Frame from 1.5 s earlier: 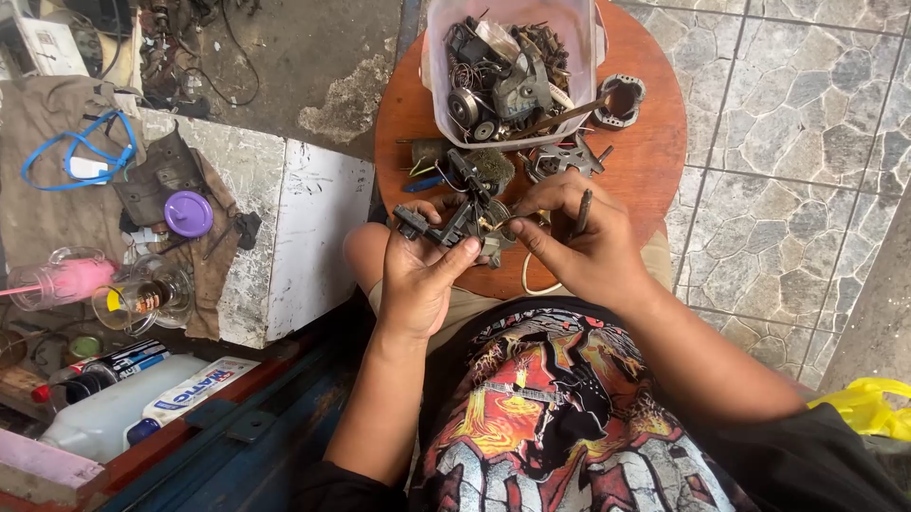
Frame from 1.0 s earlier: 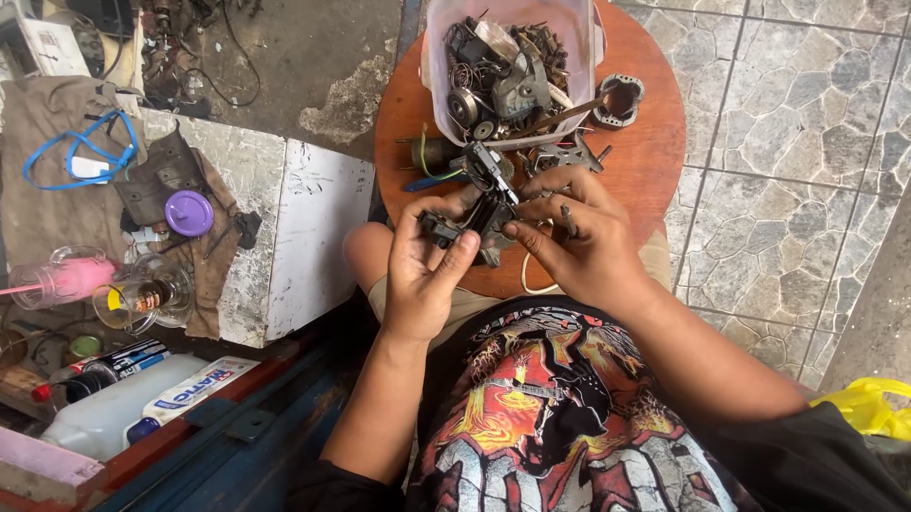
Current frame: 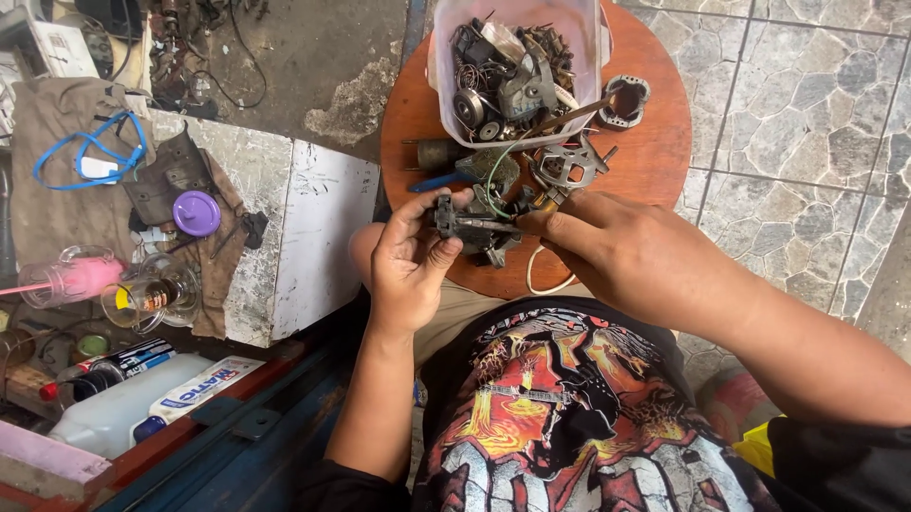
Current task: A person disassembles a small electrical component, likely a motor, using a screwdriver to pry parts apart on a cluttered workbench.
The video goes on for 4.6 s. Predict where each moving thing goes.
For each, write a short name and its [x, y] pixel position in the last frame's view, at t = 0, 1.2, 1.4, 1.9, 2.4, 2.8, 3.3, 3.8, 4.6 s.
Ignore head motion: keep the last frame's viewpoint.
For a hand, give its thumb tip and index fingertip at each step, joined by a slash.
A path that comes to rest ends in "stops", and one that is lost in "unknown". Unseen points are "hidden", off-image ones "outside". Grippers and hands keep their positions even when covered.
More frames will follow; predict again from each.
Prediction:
small black motor part with wires: [464, 223] [452, 223] [447, 221] [450, 215] [470, 222] [487, 225] [487, 217] [467, 210] [445, 203]
screwdriver with red and white handle: [524, 230] [513, 230] [505, 226] [554, 214] [578, 217] [557, 227] [573, 224] [558, 210] [535, 234]
left hand: [458, 240]/[442, 196] [445, 221]/[437, 191] [441, 221]/[431, 190] [464, 240]/[431, 195] [493, 235]/[464, 200] [505, 257]/[443, 194] [466, 220]/[455, 177] [481, 228]/[447, 187] [463, 210]/[454, 189]
right hand: [554, 245]/[520, 219] [512, 245]/[509, 233] [517, 243]/[516, 236] [564, 235]/[559, 211] [531, 244]/[533, 207] [506, 248]/[508, 212] [522, 273]/[523, 188] [549, 240]/[567, 191] [548, 251]/[547, 232]

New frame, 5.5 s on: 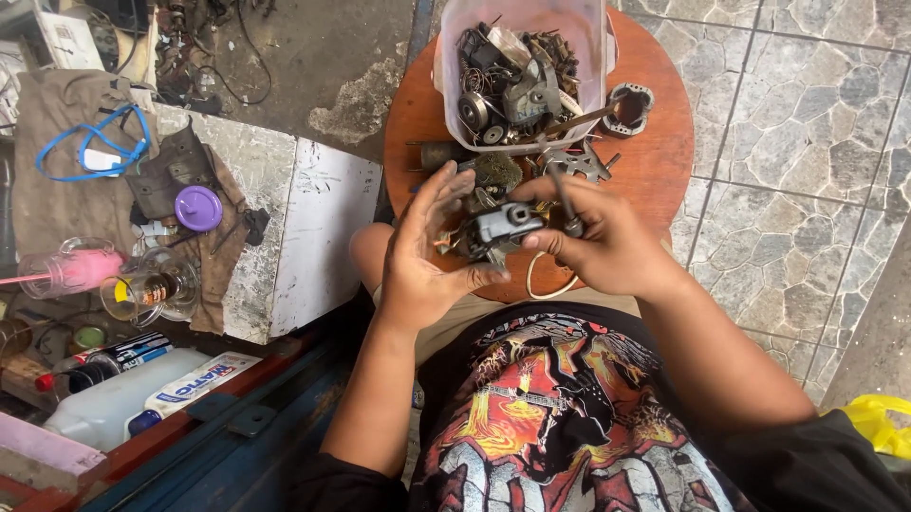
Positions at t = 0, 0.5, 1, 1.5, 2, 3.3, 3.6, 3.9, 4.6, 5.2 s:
small black motor part with wires: [498, 228] [479, 229] [481, 221] [473, 243] [470, 248] [463, 300] [472, 269] [485, 244] [488, 254] [500, 254]
screwdriver with red and white handle: [569, 216] [558, 223] [561, 218] [546, 229] [535, 238] [530, 258] [540, 240] [560, 231] [557, 244] [568, 247]
left hand: [515, 278]/[450, 168] [501, 241]/[480, 196] [490, 239]/[471, 191] [478, 255]/[475, 218] [480, 265]/[475, 226] [503, 297]/[478, 284] [507, 283]/[483, 251] [490, 260]/[487, 213] [491, 260]/[484, 234] [501, 260]/[496, 235]
right hand: [523, 237]/[516, 188] [504, 250]/[501, 204] [503, 257]/[504, 213] [493, 263]/[498, 229] [487, 268]/[493, 238] [494, 302]/[491, 276] [506, 274]/[498, 239] [519, 247]/[512, 215] [516, 256]/[512, 232] [525, 265]/[527, 247]

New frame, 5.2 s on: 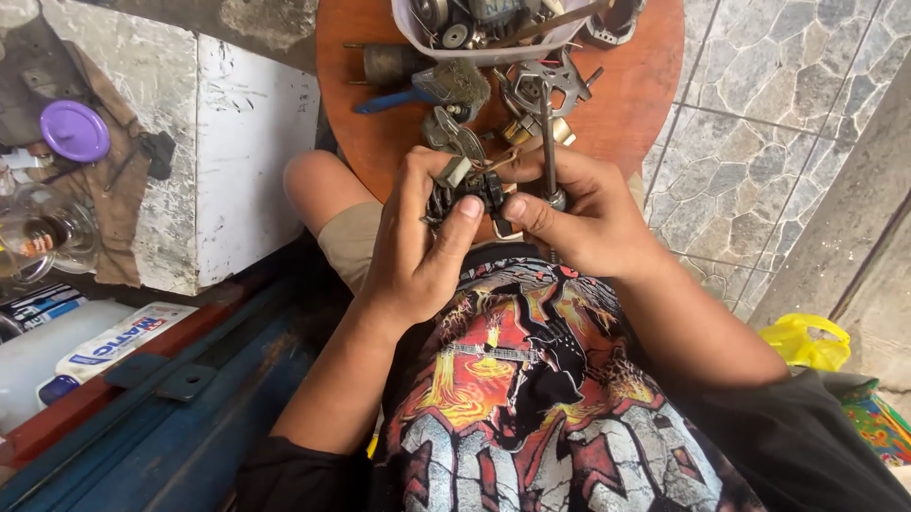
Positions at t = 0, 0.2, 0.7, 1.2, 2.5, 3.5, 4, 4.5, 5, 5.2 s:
small black motor part with wires: [470, 195] [468, 201] [473, 210] [472, 193] [433, 200] [438, 205] [385, 166] [364, 190] [425, 212] [424, 218]
screwdriver with red and white handle: [551, 185] [549, 194] [553, 202] [566, 179] [509, 171] [500, 168] [502, 172] [520, 210] [476, 174] [465, 178]
left hand: [472, 203]/[465, 170] [466, 208]/[460, 183] [471, 215]/[468, 189] [489, 205]/[481, 149] [453, 190]/[448, 161] [429, 203]/[443, 176] [345, 123]/[379, 120] [342, 173]/[362, 161] [444, 215]/[449, 193] [448, 227]/[450, 197]
right hand: [500, 208]/[502, 186] [494, 213]/[499, 191] [494, 227]/[502, 205] [502, 217]/[504, 187] [518, 184]/[502, 131] [492, 230]/[493, 152] [534, 227]/[517, 137] [542, 243]/[523, 203] [474, 244]/[478, 161] [461, 248]/[464, 164]

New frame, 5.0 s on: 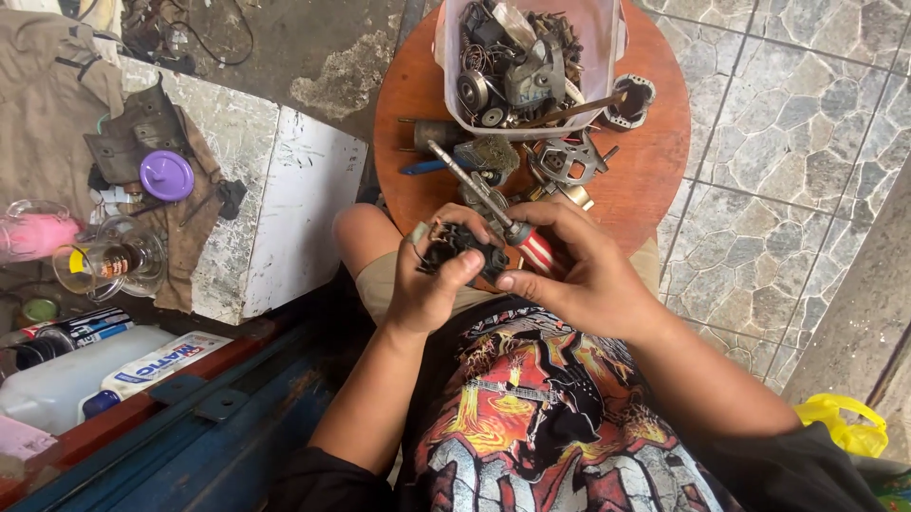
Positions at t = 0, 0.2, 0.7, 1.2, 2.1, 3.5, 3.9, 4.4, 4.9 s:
small black motor part with wires: [461, 252] [461, 256] [467, 260] [470, 264] [488, 286] [490, 233] [489, 239] [486, 235] [482, 230]
screwdriver with red and white handle: [505, 223] [496, 226] [507, 215] [507, 237] [515, 226] [543, 202] [544, 198] [551, 192] [540, 196]
left hand: [477, 255]/[481, 238] [480, 264]/[483, 240] [494, 261]/[498, 237] [497, 272]/[503, 249] [538, 301]/[527, 273] [509, 250]/[504, 213] [512, 256]/[500, 215] [509, 252]/[504, 209] [498, 239]/[501, 207]
right hand: [501, 281]/[507, 213] [490, 283]/[496, 215] [497, 281]/[509, 210] [502, 286]/[507, 229] [519, 292]/[517, 218] [520, 270]/[531, 200] [518, 266]/[531, 197] [519, 255]/[534, 194] [520, 254]/[532, 200]

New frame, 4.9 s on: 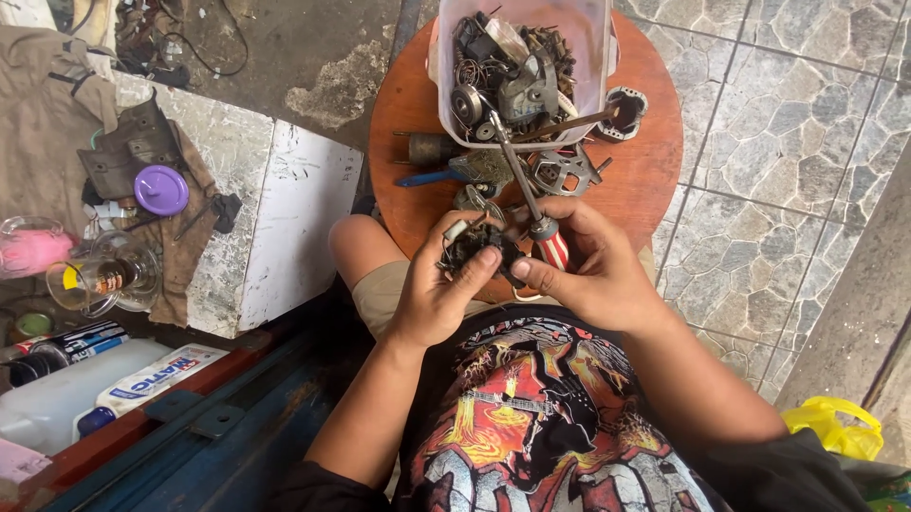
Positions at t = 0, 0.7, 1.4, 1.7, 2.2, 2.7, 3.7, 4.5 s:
small black motor part with wires: [478, 247] [435, 229] [484, 239] [480, 245] [475, 243] [413, 207] [425, 200] [482, 244]
screwdriver with red and white handle: [535, 213] [528, 221] [524, 212] [519, 222] [524, 221] [542, 236] [548, 245] [542, 210]
left hand: [494, 258]/[497, 225] [414, 206]/[429, 191] [503, 260]/[491, 201] [504, 262]/[491, 208] [499, 256]/[490, 215] [385, 177]/[408, 163] [402, 184]/[412, 156] [498, 265]/[479, 214]
right hand: [517, 271]/[528, 217] [543, 273]/[542, 194] [516, 269]/[527, 204] [507, 274]/[514, 216] [519, 275]/[525, 215] [564, 269]/[559, 224] [573, 293]/[560, 241] [510, 267]/[519, 220]

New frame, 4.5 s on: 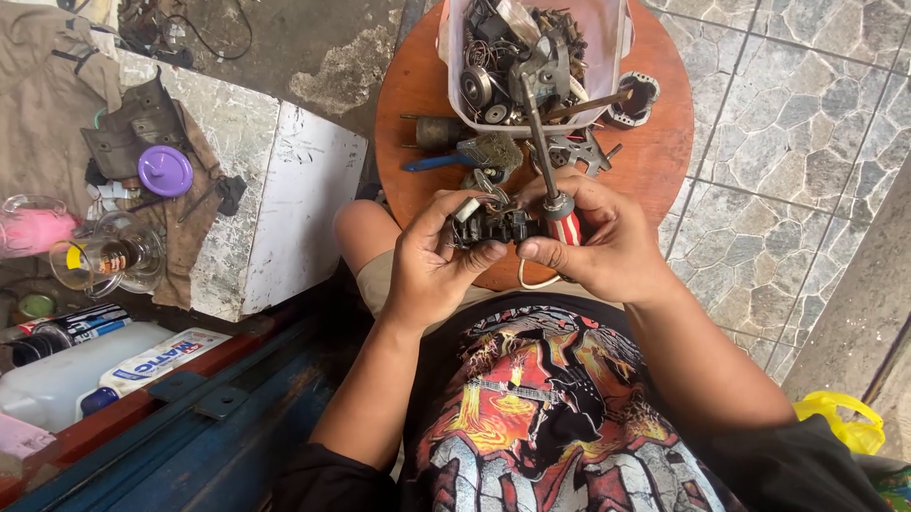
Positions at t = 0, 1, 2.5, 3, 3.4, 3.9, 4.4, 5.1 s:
small black motor part with wires: [491, 226] [471, 274] [484, 271] [481, 264] [406, 212] [411, 195] [426, 168] [435, 187]
screwdriver with red and white handle: [552, 192] [542, 247] [553, 233] [550, 225] [555, 211] [527, 223] [546, 226] [532, 229]
left hand: [508, 247]/[488, 196] [511, 285]/[480, 259] [530, 281]/[495, 256] [527, 276]/[492, 253] [376, 191]/[393, 189] [375, 155]/[407, 165] [393, 155]/[421, 151] [406, 162]/[438, 173]
right hand: [518, 250]/[529, 202] [505, 290]/[516, 263] [522, 275]/[531, 254] [524, 272]/[531, 255] [548, 254]/[538, 208] [540, 264]/[535, 196] [576, 275]/[565, 215] [549, 260]/[538, 217]

